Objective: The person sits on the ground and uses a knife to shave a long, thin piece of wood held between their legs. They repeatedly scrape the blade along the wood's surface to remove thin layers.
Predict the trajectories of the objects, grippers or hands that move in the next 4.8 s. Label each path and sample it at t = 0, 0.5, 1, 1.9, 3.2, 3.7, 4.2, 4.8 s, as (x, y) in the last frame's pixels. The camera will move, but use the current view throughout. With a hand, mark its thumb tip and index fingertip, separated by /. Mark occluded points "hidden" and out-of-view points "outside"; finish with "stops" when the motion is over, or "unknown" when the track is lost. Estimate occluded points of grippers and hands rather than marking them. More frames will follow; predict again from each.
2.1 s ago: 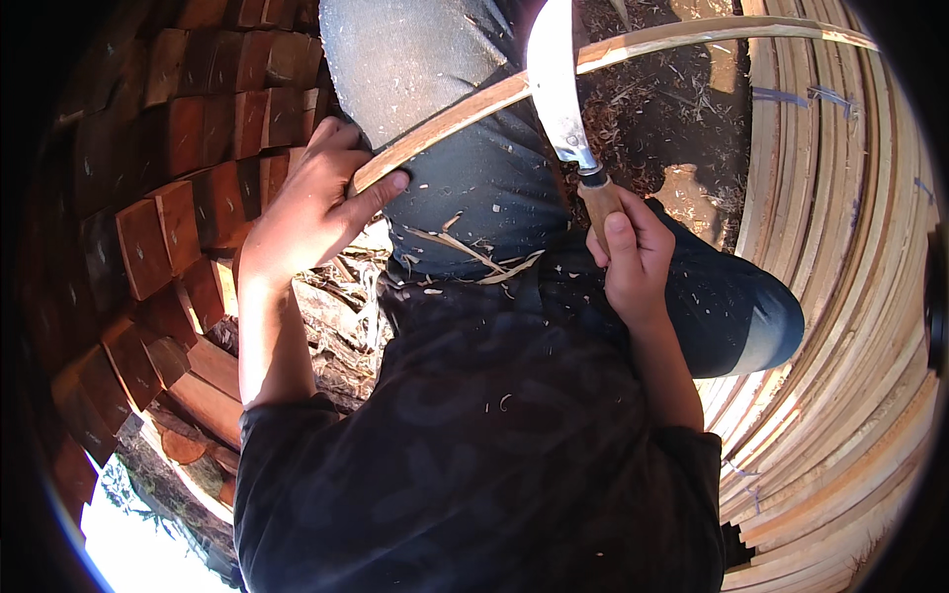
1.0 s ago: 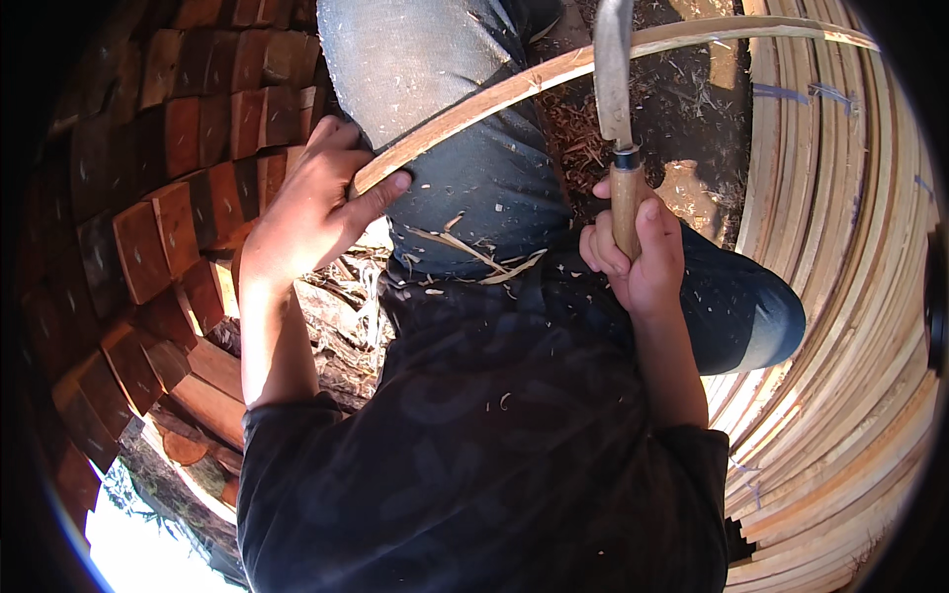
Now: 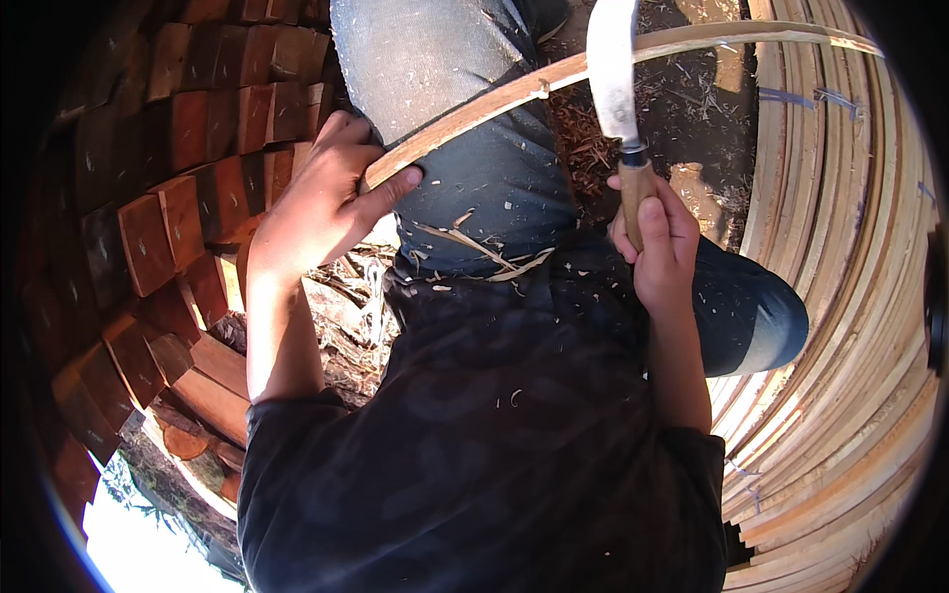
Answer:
curved knife with wooden handle: (621, 119) (602, 137) (614, 144) (665, 120) (593, 114) (782, 78) (741, 74) (748, 78)
long thin wooden strip: (583, 65) (595, 56) (593, 58) (592, 60) (601, 39) (626, 29) stops
left hand: (420, 178)/(388, 180) (413, 180)/(382, 184) (414, 180)/(379, 183) (416, 178)/(383, 184) (394, 164)/(393, 158) (397, 177)/(380, 174) (411, 174)/(392, 174) (404, 173)/(384, 172)
right hand: (646, 193)/(610, 175) (637, 213)/(585, 189) (668, 209)/(601, 213) (653, 197)/(624, 166) (656, 175)/(627, 156) (791, 140)/(756, 113) (752, 142)/(723, 119) (757, 139)/(737, 113)

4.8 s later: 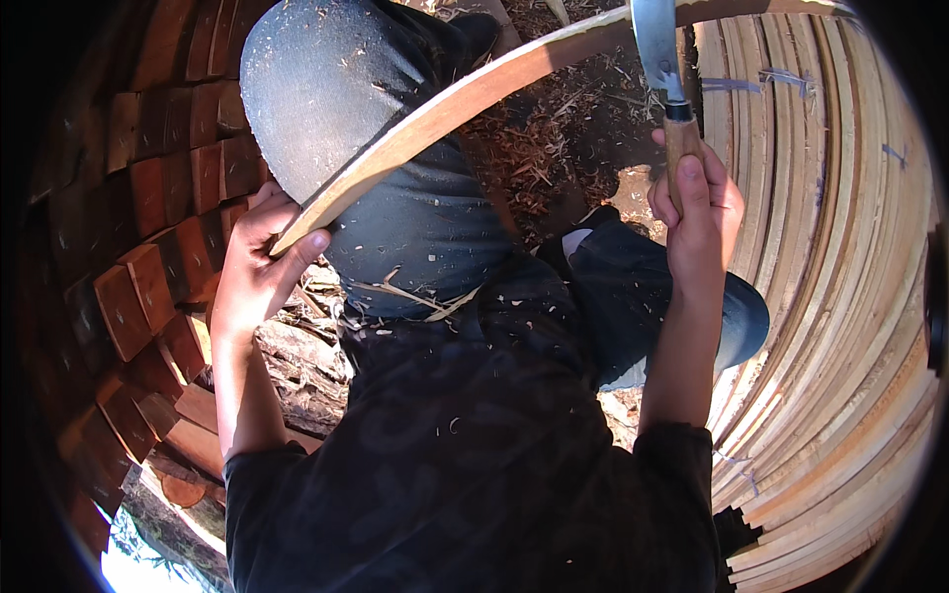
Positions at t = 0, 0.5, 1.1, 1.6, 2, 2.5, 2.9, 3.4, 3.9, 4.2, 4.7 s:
curved knife with wooden handle: (669, 86) (609, 108) (613, 113) (668, 120) (701, 101) (636, 102) (625, 98) (719, 104) (697, 95) (719, 81) (719, 91)
long thin wooden strip: (540, 58) (538, 65) (531, 74) (524, 85) (530, 78) (534, 72) (529, 77) (523, 78) stops
right hand: (681, 151)/(661, 124) (647, 164)/(623, 137) (657, 176)/(634, 143) (691, 189)/(667, 161) (693, 175)/(664, 138) (651, 175)/(627, 144) (618, 190)/(605, 153) (672, 184)/(657, 146) (692, 168)/(667, 130) (669, 160)/(639, 122) (732, 173)/(699, 126)

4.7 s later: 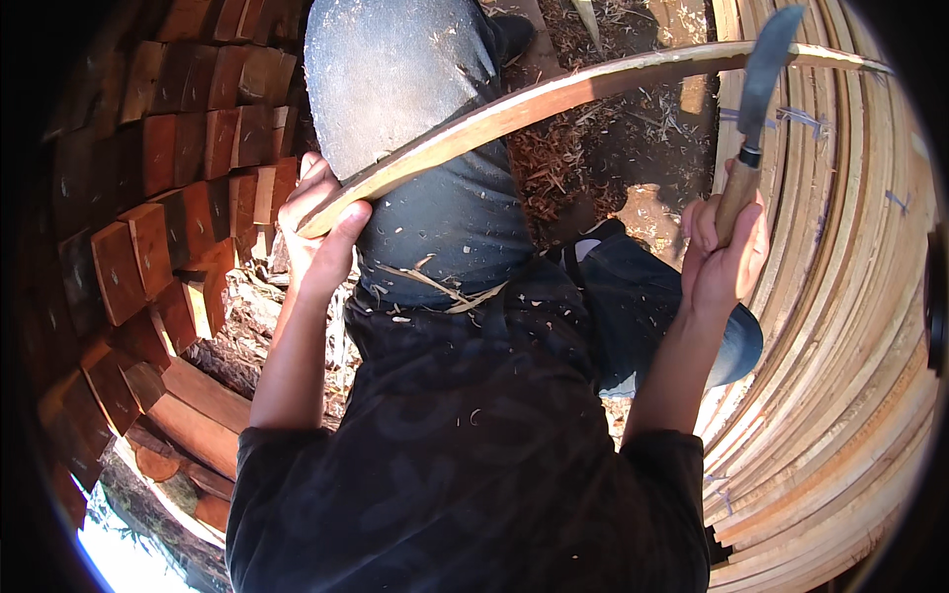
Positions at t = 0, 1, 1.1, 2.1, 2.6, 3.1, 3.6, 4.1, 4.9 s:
curved knife with wooden handle: (752, 130) (615, 151) (733, 115) (746, 126) (716, 122) (755, 133) (662, 125) (658, 128) (575, 149)
long thin wooden strip: (569, 90) (558, 96) (563, 93) (560, 95) (559, 96) (555, 99) (550, 100) (548, 99) (530, 113)
right hand: (754, 205)/(728, 158) (665, 217)/(653, 184) (727, 190)/(705, 154) (675, 210)/(665, 180) (694, 201)/(674, 164) (725, 208)/(701, 171) (686, 202)/(657, 167) (670, 207)/(643, 173) (608, 223)/(575, 202)

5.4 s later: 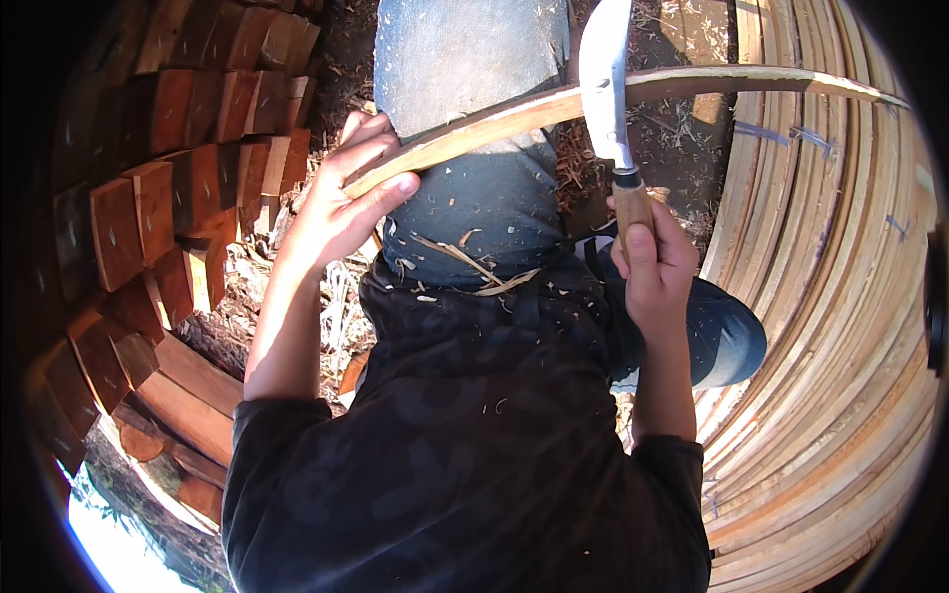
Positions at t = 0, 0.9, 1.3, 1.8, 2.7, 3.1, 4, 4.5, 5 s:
curved knife with wooden handle: (615, 145) (614, 148) (647, 145) (605, 147) (655, 153) (588, 145) (631, 143) (614, 146) (574, 158)
right hand: (662, 217)/(632, 190) (658, 218)/(621, 196) (690, 210)/(626, 210) (654, 215)/(594, 221) (701, 219)/(630, 244) (637, 214)/(578, 226) (665, 215)/(595, 216) (656, 215)/(586, 228) (631, 229)/(586, 201)

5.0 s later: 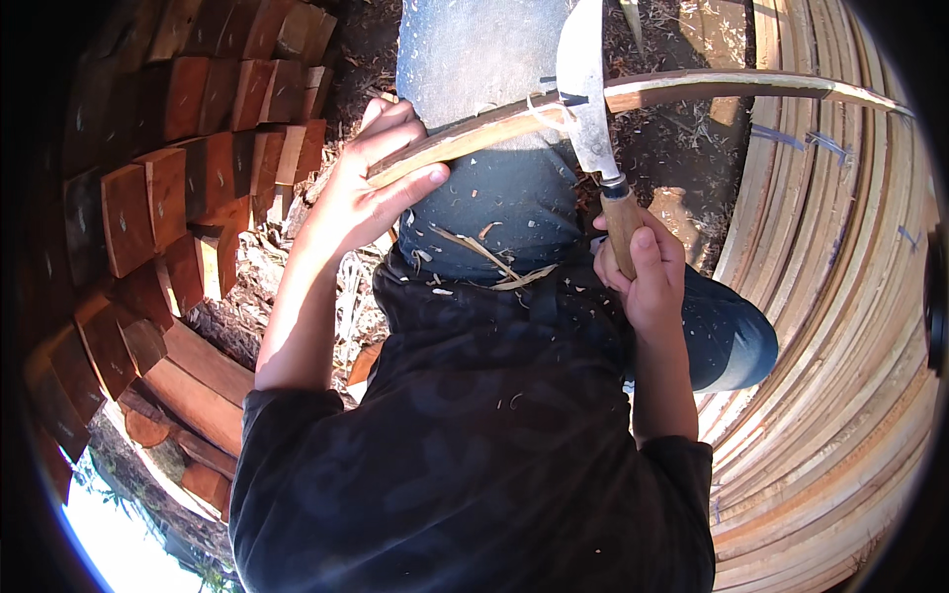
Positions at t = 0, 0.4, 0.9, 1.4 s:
curved knife with wooden handle: (598, 154) (652, 140) (675, 147) (598, 162)
right hand: (653, 228)/(608, 198) (645, 234)/(609, 204) (650, 226)/(621, 200) (669, 227)/(602, 238)

